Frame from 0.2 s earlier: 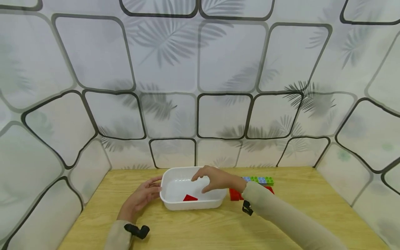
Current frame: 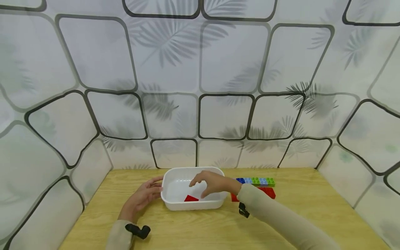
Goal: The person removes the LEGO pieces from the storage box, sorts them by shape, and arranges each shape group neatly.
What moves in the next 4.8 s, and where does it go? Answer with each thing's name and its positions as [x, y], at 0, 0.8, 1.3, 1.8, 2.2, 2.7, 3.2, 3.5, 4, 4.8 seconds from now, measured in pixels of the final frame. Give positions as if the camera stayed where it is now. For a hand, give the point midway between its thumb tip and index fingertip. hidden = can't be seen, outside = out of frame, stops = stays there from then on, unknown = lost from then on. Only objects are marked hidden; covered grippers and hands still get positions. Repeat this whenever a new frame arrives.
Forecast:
red LEGO brick: [191, 199] [187, 198] [188, 194] [193, 184] [201, 176] [216, 170] [237, 171] [258, 174] [284, 186] [280, 189]
right hand: [195, 192] [190, 197] [190, 194] [194, 185] [202, 176] [215, 169] [236, 171] [256, 175] [281, 187] [277, 190]

